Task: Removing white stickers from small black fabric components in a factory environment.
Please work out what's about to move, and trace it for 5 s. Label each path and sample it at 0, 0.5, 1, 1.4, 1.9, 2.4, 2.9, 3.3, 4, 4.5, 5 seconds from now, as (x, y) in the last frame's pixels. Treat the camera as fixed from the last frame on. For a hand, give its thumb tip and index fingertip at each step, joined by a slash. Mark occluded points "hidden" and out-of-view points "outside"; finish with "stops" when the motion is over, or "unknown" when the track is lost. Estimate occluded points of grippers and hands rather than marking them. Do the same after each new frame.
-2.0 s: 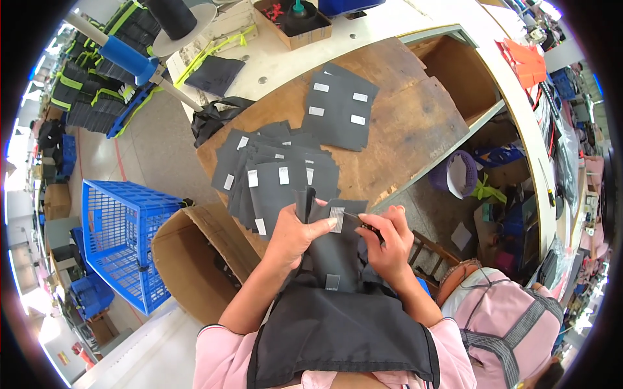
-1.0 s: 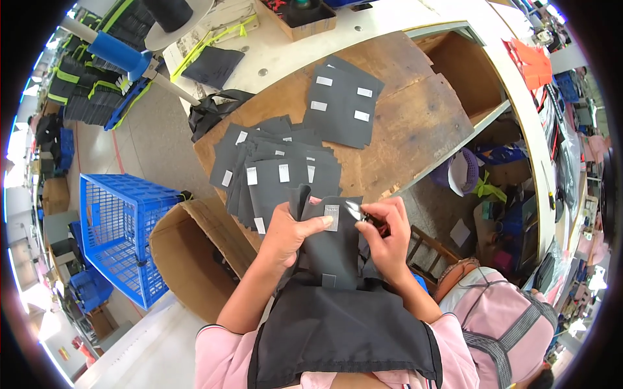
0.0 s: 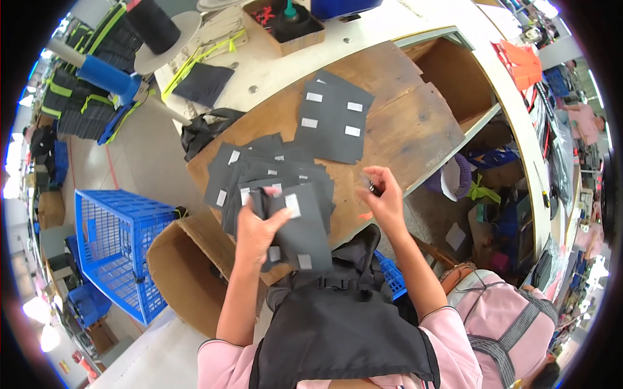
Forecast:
black thread snips with orange loop: (371, 186) (359, 131) (382, 184) (418, 228) (421, 224) (389, 241) (385, 243) (368, 237) (409, 255) (392, 254) (393, 252)
black fabric piece with white patches: (292, 230) (296, 206) stops
black fabric piece with white patches: (333, 117) (327, 118) (363, 179) (379, 246) (369, 253) (348, 255) (349, 262) (326, 243) (357, 260) (368, 268) (363, 267)
left hand: (292, 213)/(276, 191) (267, 197)/(246, 162) (355, 174)/(333, 111) (367, 249)/(369, 209) (361, 225)/(360, 218) (359, 241)/(356, 229) (360, 249)/(357, 238) (336, 232)/(334, 225) (382, 240)/(381, 230) (374, 246)/(368, 234) (365, 245)/(358, 230)
right hand: (359, 186)/(370, 171) (353, 136)/(363, 133) (387, 191)/(389, 183) (406, 234)/(414, 225) (424, 230)/(427, 223) (382, 246)/(394, 233) (382, 247)/(393, 236) (366, 248)/(371, 231) (401, 259)/(419, 247) (387, 259)/(401, 248) (387, 255)/(398, 245)

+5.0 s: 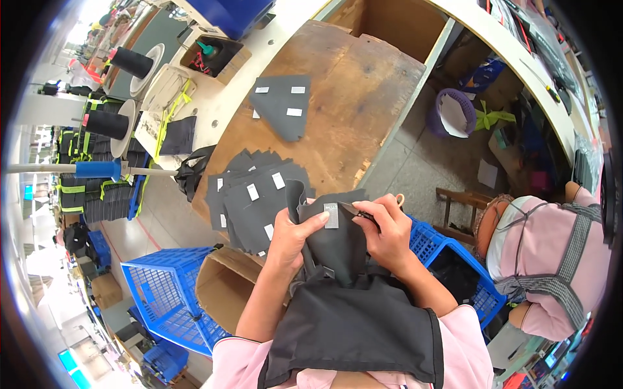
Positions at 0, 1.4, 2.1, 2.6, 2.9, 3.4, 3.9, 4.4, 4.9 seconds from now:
black thread snips with orange loop: (360, 213) (360, 209) (364, 177) (316, 192) (335, 213) (330, 211) (337, 210) (356, 199) (355, 212)
black fabric piece with white patches: (331, 238) (293, 209) (296, 208) (310, 238) (303, 241) (307, 242) (310, 242) (314, 242) (308, 243)
left hand: (326, 216)/(319, 204) (281, 187)/(285, 181) (218, 241)/(249, 213) (320, 228)/(315, 202) (311, 217)/(311, 204) (314, 219)/(314, 205) unknown
right hand: (358, 219)/(359, 205) (350, 209)/(353, 192) (345, 181)/(343, 178) (314, 209)/(309, 196) (335, 219)/(333, 200) (332, 217)/(328, 201) (335, 215)/(332, 201) (338, 216)/(344, 212) (348, 217)/(349, 200)

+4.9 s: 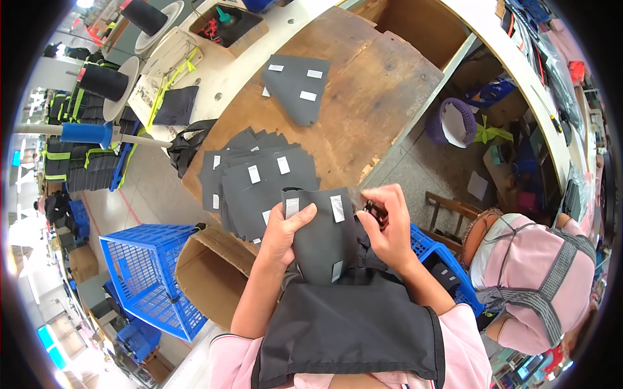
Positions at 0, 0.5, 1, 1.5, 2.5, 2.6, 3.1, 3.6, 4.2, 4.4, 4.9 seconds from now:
black thread snips with orange loop: (371, 208) (355, 213) (354, 210) (340, 141) (325, 106) (328, 127) (404, 195) (391, 194) (379, 203) (399, 208) (376, 211)
black fabric piece with white patches: (320, 236) (325, 235) (322, 231) (255, 212) (256, 200) stops
black fabric piece with white patches: (296, 85) (296, 85) (296, 85) (296, 85) (303, 86) (319, 110) (368, 221) (355, 219) (344, 221) (358, 217) (342, 227)
left hand: (314, 206)/(315, 200) (315, 209)/(313, 197) (312, 206)/(309, 195) (250, 196)/(232, 182) (278, 160)/(249, 130) (283, 144)/(243, 114) (359, 212)/(359, 190) (355, 204)/(350, 186) (355, 201)/(353, 176) (356, 198)/(355, 174) (344, 199)/(339, 173)
right hand: (362, 212)/(368, 196) (354, 219)/(358, 203) (354, 217)/(357, 201) (333, 146)/(340, 132) (315, 109)/(321, 98) (326, 137)/(322, 122) (393, 202)/(391, 190) (386, 200)/(393, 193) (375, 209)/(387, 192) (392, 215)/(404, 198) (373, 219)/(380, 202)

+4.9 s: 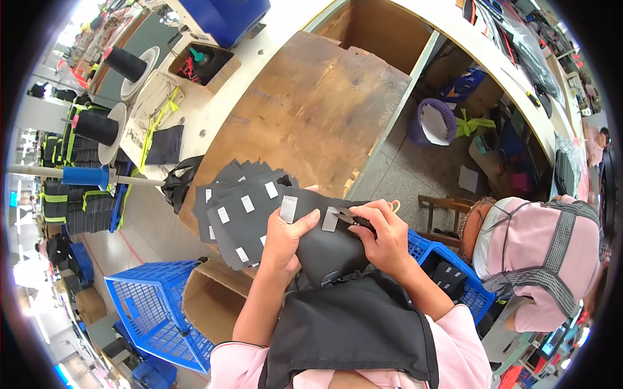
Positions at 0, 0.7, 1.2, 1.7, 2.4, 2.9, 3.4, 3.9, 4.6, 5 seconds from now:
black thread snips with orange loop: (355, 220) (351, 226) (349, 227) (351, 227) (357, 213) (342, 216) (346, 204) (346, 197) (345, 205) (373, 182)
black fabric piece with white patches: (324, 238) (323, 243) (323, 244) (325, 244) (329, 242) (325, 240) (323, 238) (303, 236) (291, 226) (305, 193)
left hand: (322, 212)/(315, 189) (321, 216)/(316, 193) (320, 218)/(317, 195) (321, 217)/(318, 195) (329, 222)/(324, 206) (309, 208)/(313, 199) (311, 217)/(317, 202) (299, 217)/(304, 203) (303, 212)/(302, 199) (255, 210)/(265, 193)
right hand: (354, 227)/(357, 210) (355, 234)/(355, 218) (357, 236)/(355, 222) (359, 234)/(356, 221) (345, 220)/(347, 207) (343, 219)/(345, 204) (336, 207)/(337, 195) (331, 203)/(343, 201) (329, 208)/(334, 191) (354, 183)/(357, 189)

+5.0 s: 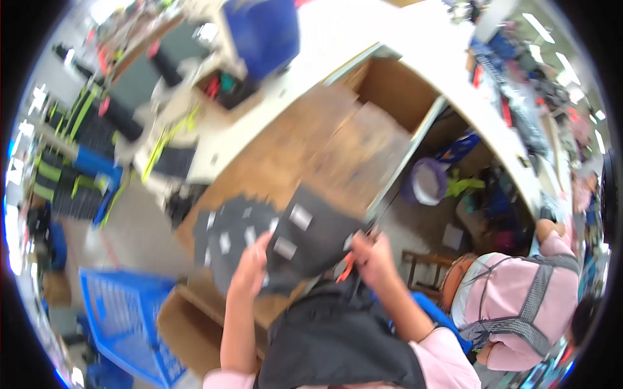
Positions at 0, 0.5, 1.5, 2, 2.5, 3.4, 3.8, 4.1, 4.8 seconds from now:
black thread snips with orange loop: (371, 233) (374, 255) (354, 246) (352, 254) (349, 261) (349, 262) (352, 263) (348, 265) (362, 270)
black fabric piece with white patches: (311, 236) (325, 253) (328, 271) (336, 279) (333, 281) stops
left hand: (264, 244)/(273, 230) (309, 244)/(305, 236) (314, 252)/(318, 249) (330, 247)/(334, 245) (327, 249)/(332, 258) (330, 250)/(330, 266) stops
right hand: (354, 233)/(356, 238) (356, 256)/(359, 265) (347, 249)/(358, 232) (355, 266)/(355, 253) (355, 270)/(357, 256) (361, 269)/(356, 259) (364, 271)/(361, 260) (364, 269)/(360, 262) (356, 272)/(353, 252)

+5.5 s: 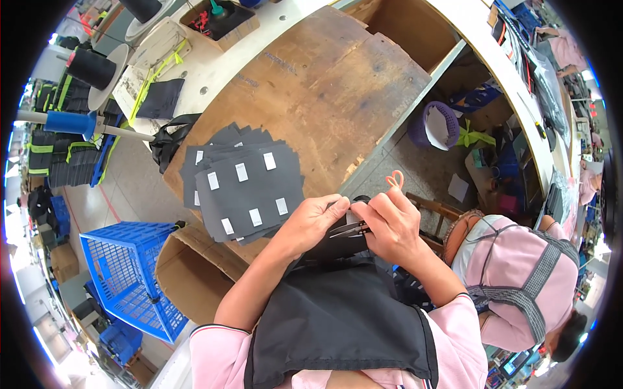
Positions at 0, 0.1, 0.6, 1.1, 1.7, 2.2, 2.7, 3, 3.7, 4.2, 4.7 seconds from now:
black thread snips with orange loop: (352, 230) (359, 222) (369, 205) (361, 134) (295, 127) (294, 144) (294, 156) (295, 156) (291, 158) (289, 157) (288, 191)
black fabric piece with white patches: (341, 238) (342, 239) (343, 224) (331, 204) (298, 195) (302, 198) (306, 211) (307, 210) (304, 210) (303, 209) (285, 234)
left hand: (347, 199)/(347, 219) (348, 198)/(346, 218) (351, 189)/(355, 196) (305, 178)/(312, 180) (260, 189)/(270, 188) (272, 191)/(278, 190) (276, 202)/(284, 201) (278, 203)/(287, 202) (273, 205)/(284, 202) (274, 203)/(285, 198) (245, 226)/(255, 220)
right hand: (367, 219)/(360, 206) (367, 213)/(361, 201) (376, 207)/(364, 193) (339, 141)/(342, 145) (285, 141)/(290, 149) (291, 158)/(304, 155) (294, 170)/(308, 163) (292, 170)/(307, 168) (287, 172)/(295, 173) (286, 171)/(294, 172) (294, 196)/(274, 186)

